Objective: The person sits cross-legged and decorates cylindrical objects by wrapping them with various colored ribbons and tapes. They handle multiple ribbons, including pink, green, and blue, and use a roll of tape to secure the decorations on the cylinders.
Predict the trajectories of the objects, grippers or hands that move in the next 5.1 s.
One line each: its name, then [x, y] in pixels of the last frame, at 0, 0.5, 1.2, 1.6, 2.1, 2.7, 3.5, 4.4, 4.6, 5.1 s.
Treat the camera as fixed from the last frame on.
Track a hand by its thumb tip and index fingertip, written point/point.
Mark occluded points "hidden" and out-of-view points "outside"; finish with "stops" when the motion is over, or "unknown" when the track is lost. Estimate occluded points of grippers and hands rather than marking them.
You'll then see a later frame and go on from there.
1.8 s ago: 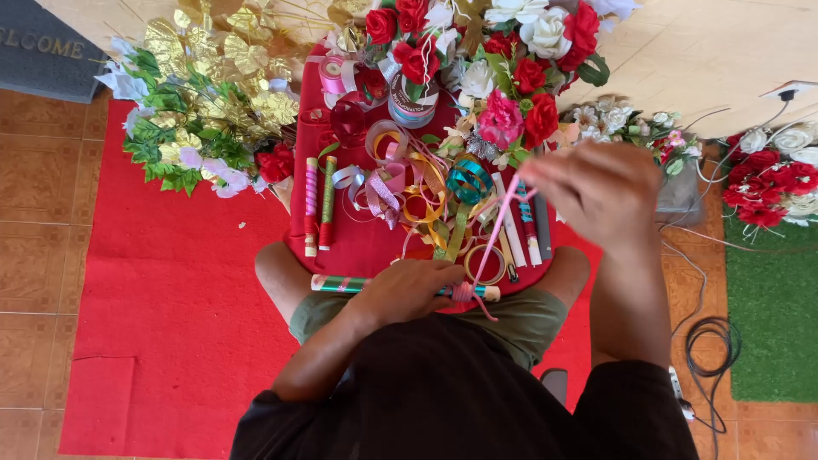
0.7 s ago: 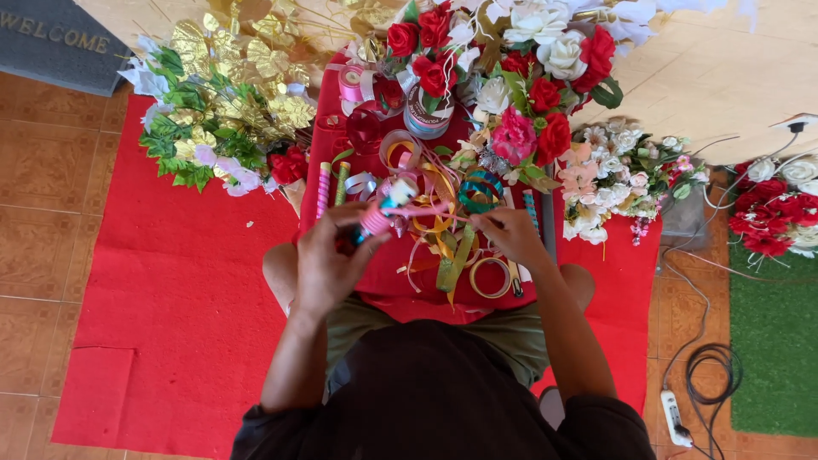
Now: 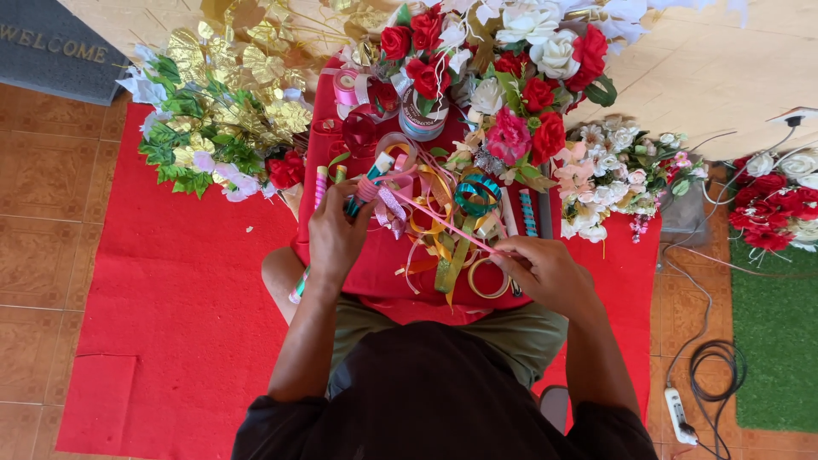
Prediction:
green foil-wrapped tube: [340, 227] [367, 258] [395, 295] [378, 263] [351, 236] [388, 273] [389, 241] [396, 274] [394, 272] [398, 279]
pink ribbon cord: [404, 204] [459, 250] [462, 289] [420, 244] [419, 214] [465, 263] [416, 222] [457, 267] [463, 269] [467, 277]
left hand: [375, 201]/[355, 192] [411, 258]/[420, 238] [446, 312]/[448, 299] [418, 263]/[405, 244] [392, 217]/[378, 207] [440, 277]/[446, 266] [414, 242]/[395, 217] [449, 280]/[456, 247] [464, 285]/[450, 262] [466, 300]/[457, 278]
right hand: [495, 258]/[486, 252] [518, 262]/[517, 258] [479, 184]/[478, 186] [464, 220]/[463, 230] [471, 261]/[473, 278] [490, 210]/[493, 225] [464, 242]/[452, 238] [476, 278]/[467, 276] [479, 277]/[475, 278] [477, 257]/[475, 257]

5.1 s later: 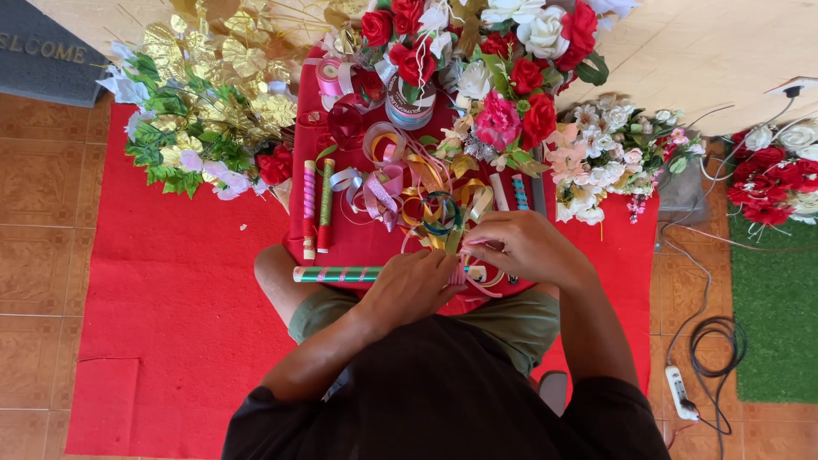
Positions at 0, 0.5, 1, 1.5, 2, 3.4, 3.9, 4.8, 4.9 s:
green foil-wrapped tube: [389, 273] [390, 269] [387, 267] [377, 262] [372, 264] [377, 270] [375, 279] [364, 260] [368, 261]
pink ribbon cord: [458, 270] [460, 274] [458, 270] [448, 259] [443, 254] [451, 262] [453, 267] [436, 241] [443, 246]
left hand: [458, 292]/[448, 270] [465, 300]/[452, 274] [464, 294]/[451, 269] [453, 273]/[449, 242] [443, 264]/[442, 242] [451, 273]/[443, 260] [452, 285]/[452, 261] [433, 243]/[433, 222] [438, 252]/[442, 230]
right hand: [467, 249]/[465, 248] [463, 245]/[464, 245] [461, 244]/[462, 242] [452, 241]/[445, 244] [453, 243]/[446, 260] [471, 261]/[470, 261] [452, 232]/[450, 235] [458, 259]/[451, 254] [471, 254]/[462, 251]

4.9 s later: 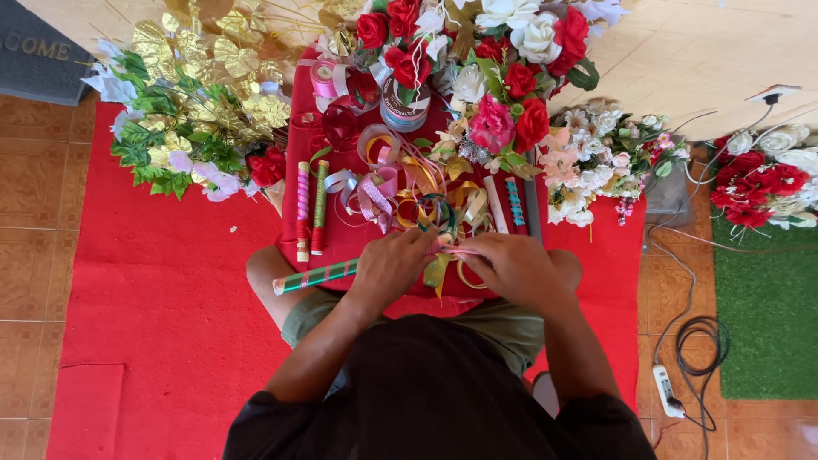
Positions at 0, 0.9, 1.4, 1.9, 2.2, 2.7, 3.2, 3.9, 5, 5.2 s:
green foil-wrapped tube: [363, 263] [366, 273] [361, 266] [381, 272] [381, 275] [376, 271] [376, 275] [383, 287] [412, 276] [417, 273]
pink ribbon cord: [438, 248] [437, 258] [427, 235] [456, 268] [453, 267] [427, 236] [441, 249] [436, 256] [431, 246] [431, 245]
left hand: [433, 253]/[437, 232] [438, 272]/[445, 240] [428, 244]/[429, 222] [451, 281]/[459, 259] [453, 283]/[459, 251] [433, 248]/[431, 220] [439, 259]/[445, 237] [438, 273]/[441, 244] [440, 260]/[442, 236] [442, 258]/[441, 237]
right hand: [467, 256]/[457, 253] [441, 233]/[434, 238] [447, 251]/[439, 258] [467, 256]/[466, 257] [456, 239]/[459, 239] [447, 241]/[442, 254] [454, 250]/[462, 254] [440, 254]/[447, 252] [453, 264]/[456, 259] [452, 268]/[451, 264]

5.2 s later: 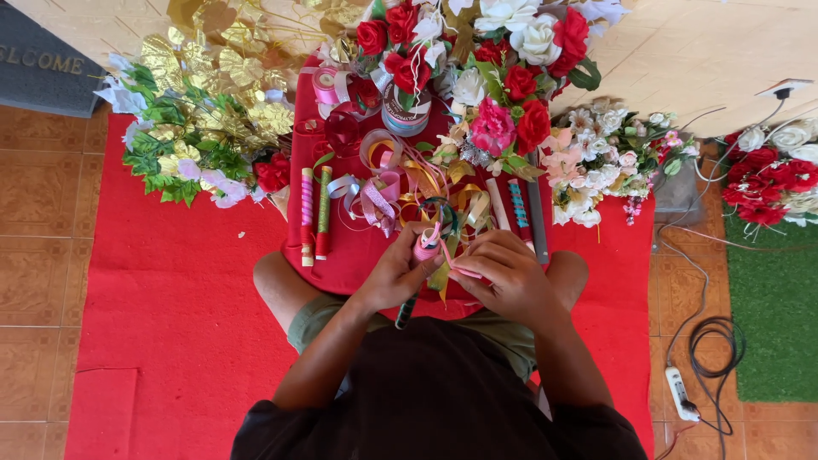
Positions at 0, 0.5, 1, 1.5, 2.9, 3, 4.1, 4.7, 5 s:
green foil-wrapped tube: [417, 276] [413, 278] [407, 282] [407, 286] [407, 285] [408, 284] [405, 286] stops
left hand: [442, 260]/[440, 239] [442, 263]/[444, 237] [443, 265]/[441, 243] [443, 262]/[441, 244] [418, 238]/[436, 238] [419, 238]/[436, 238] [419, 236]/[436, 238] stops
right hand: [450, 270]/[450, 267] [439, 273]/[436, 266] [454, 236]/[480, 228] [445, 249]/[443, 238] [437, 252]/[441, 235] [433, 253]/[437, 236] [437, 250]/[431, 242] stops

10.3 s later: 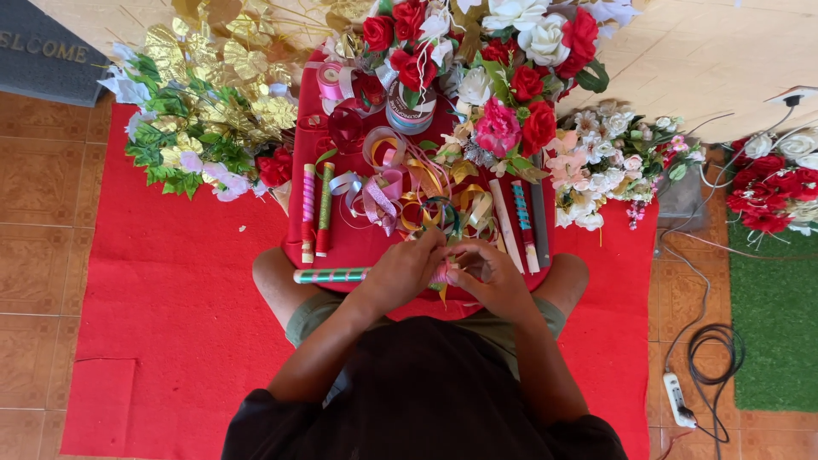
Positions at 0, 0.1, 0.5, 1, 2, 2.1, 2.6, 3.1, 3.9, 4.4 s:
green foil-wrapped tube: [381, 275] [374, 267] [394, 267] [396, 251] [379, 260] [379, 261] [383, 260] [384, 261] [416, 215] [449, 205]
pink ribbon cord: [442, 272] [440, 270] [426, 261] [397, 251] [382, 258] [384, 257] [384, 256] [389, 256] [460, 264] [454, 267]
left hand: [442, 253]/[441, 249] [444, 249]/[445, 247] [433, 230]/[435, 231] [388, 227]/[392, 225] [379, 240]/[383, 246] [378, 238]/[381, 247] [370, 226]/[371, 234] [375, 242]/[396, 237] [432, 238]/[443, 242] [442, 239]/[469, 234]
right hand: [449, 271]/[450, 247] [449, 271]/[452, 259] [437, 281]/[441, 246] [401, 261]/[400, 233] [387, 269]/[399, 270] [389, 270]/[399, 274] [390, 274]/[396, 283] [392, 273]/[400, 281] [490, 249]/[450, 256] [446, 276]/[436, 270]

